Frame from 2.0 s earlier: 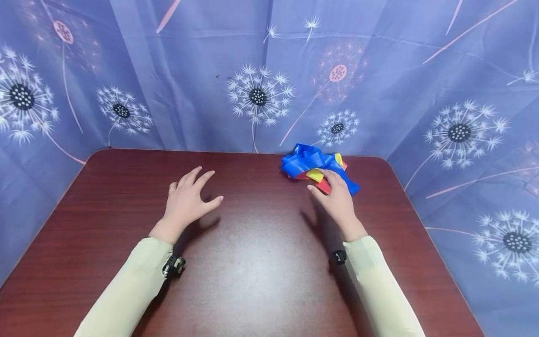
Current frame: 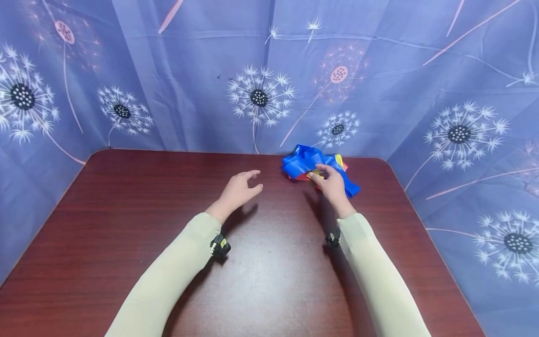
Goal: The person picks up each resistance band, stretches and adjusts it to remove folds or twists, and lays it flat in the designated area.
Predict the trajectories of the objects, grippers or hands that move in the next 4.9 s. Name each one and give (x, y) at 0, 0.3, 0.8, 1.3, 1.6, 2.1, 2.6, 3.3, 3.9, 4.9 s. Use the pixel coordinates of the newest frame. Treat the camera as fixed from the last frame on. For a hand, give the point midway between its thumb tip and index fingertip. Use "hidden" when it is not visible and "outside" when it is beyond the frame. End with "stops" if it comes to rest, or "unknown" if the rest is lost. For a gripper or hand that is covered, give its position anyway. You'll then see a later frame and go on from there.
blue resistance band: (297, 165) (297, 165) (297, 165) (297, 165) (297, 165) (295, 166) (296, 169) (287, 177) (282, 183) (270, 191)
left hand: (263, 178) (266, 176) (274, 175) (280, 177) (283, 177) (285, 174) (282, 178) (275, 189) (266, 198) (251, 212)
right hand: (316, 170) (314, 170) (312, 170) (310, 167) (312, 166) (301, 173) (293, 182) (284, 192) (289, 194) (298, 189)

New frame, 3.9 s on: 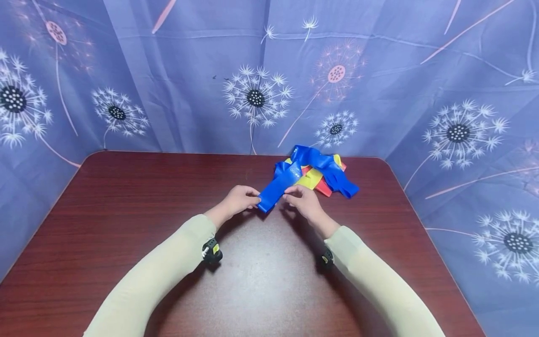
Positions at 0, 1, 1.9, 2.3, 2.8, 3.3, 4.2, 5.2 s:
blue resistance band: (280, 184) (268, 193) (261, 200) (254, 208) (247, 212) (243, 214) (245, 210) (251, 222)
left hand: (264, 199) (249, 214) (234, 224) (228, 230) (220, 236) (215, 239) (201, 225) (204, 219)
right hand: (287, 195) (296, 190) (288, 186) (282, 189) (276, 194) (278, 195) (297, 189) (303, 209)

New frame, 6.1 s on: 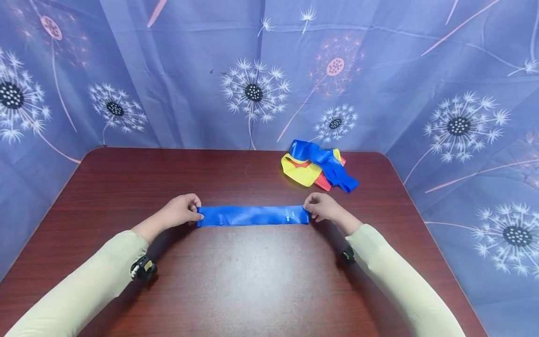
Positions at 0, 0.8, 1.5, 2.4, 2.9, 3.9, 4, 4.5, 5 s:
blue resistance band: (253, 215) (248, 219) (245, 226) (241, 236) (240, 244) (239, 252) stops
left hand: (204, 215) (199, 217) (193, 223) (188, 230) (184, 240) (184, 246) stops
right hand: (307, 208) (304, 211) (303, 220) (302, 228) (302, 236) (304, 245) stops

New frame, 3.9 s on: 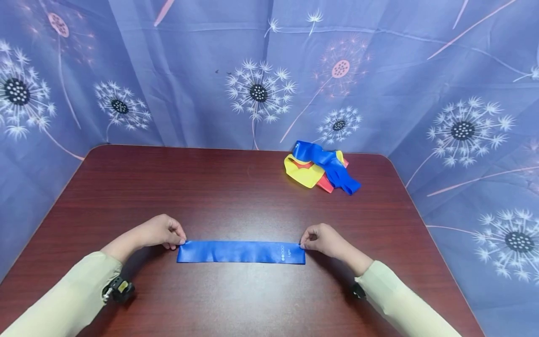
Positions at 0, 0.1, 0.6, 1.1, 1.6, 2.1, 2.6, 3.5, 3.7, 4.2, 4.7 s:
left hand: (187, 245) (187, 244) (186, 245) (187, 244) (197, 233) (188, 245) (186, 232) (218, 198) (225, 194) (237, 186) (245, 183)
right hand: (306, 246) (305, 246) (306, 247) (304, 244) (304, 234) (304, 228) (308, 222) (322, 189) (325, 185) (327, 173) (330, 170)

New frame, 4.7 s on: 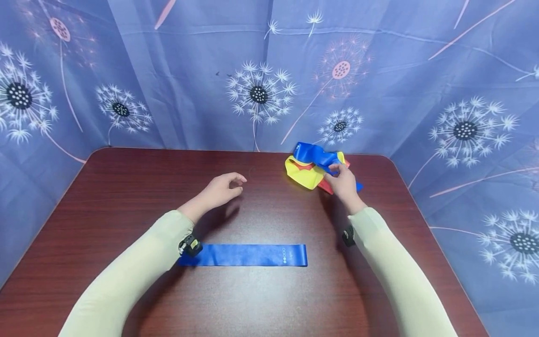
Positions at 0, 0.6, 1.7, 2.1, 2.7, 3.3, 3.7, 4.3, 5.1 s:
blue resistance band: (327, 159) (326, 158) (325, 158) (325, 156) (321, 158) (310, 164) (302, 165) (296, 155) (293, 153)
left hand: (246, 185) (255, 182) (260, 171) (267, 163) (282, 157) (293, 153) (291, 165) (284, 163) (269, 174)
right hand: (331, 171) (336, 159) (335, 156) (333, 146) (323, 140) (299, 145) (294, 144) (305, 134) (317, 125)

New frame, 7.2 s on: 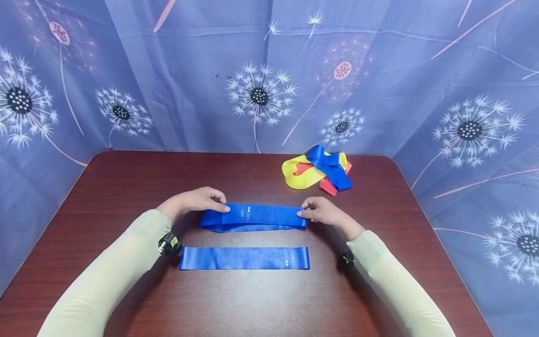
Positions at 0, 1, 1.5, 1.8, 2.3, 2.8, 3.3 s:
blue resistance band: (254, 217) (252, 204) (256, 216) (255, 218) (253, 219) stops
left hand: (228, 211) (209, 176) (207, 209) (210, 212) (209, 215) (206, 213) (204, 215)
right hand: (303, 214) (311, 230) (310, 219) (304, 220) stops

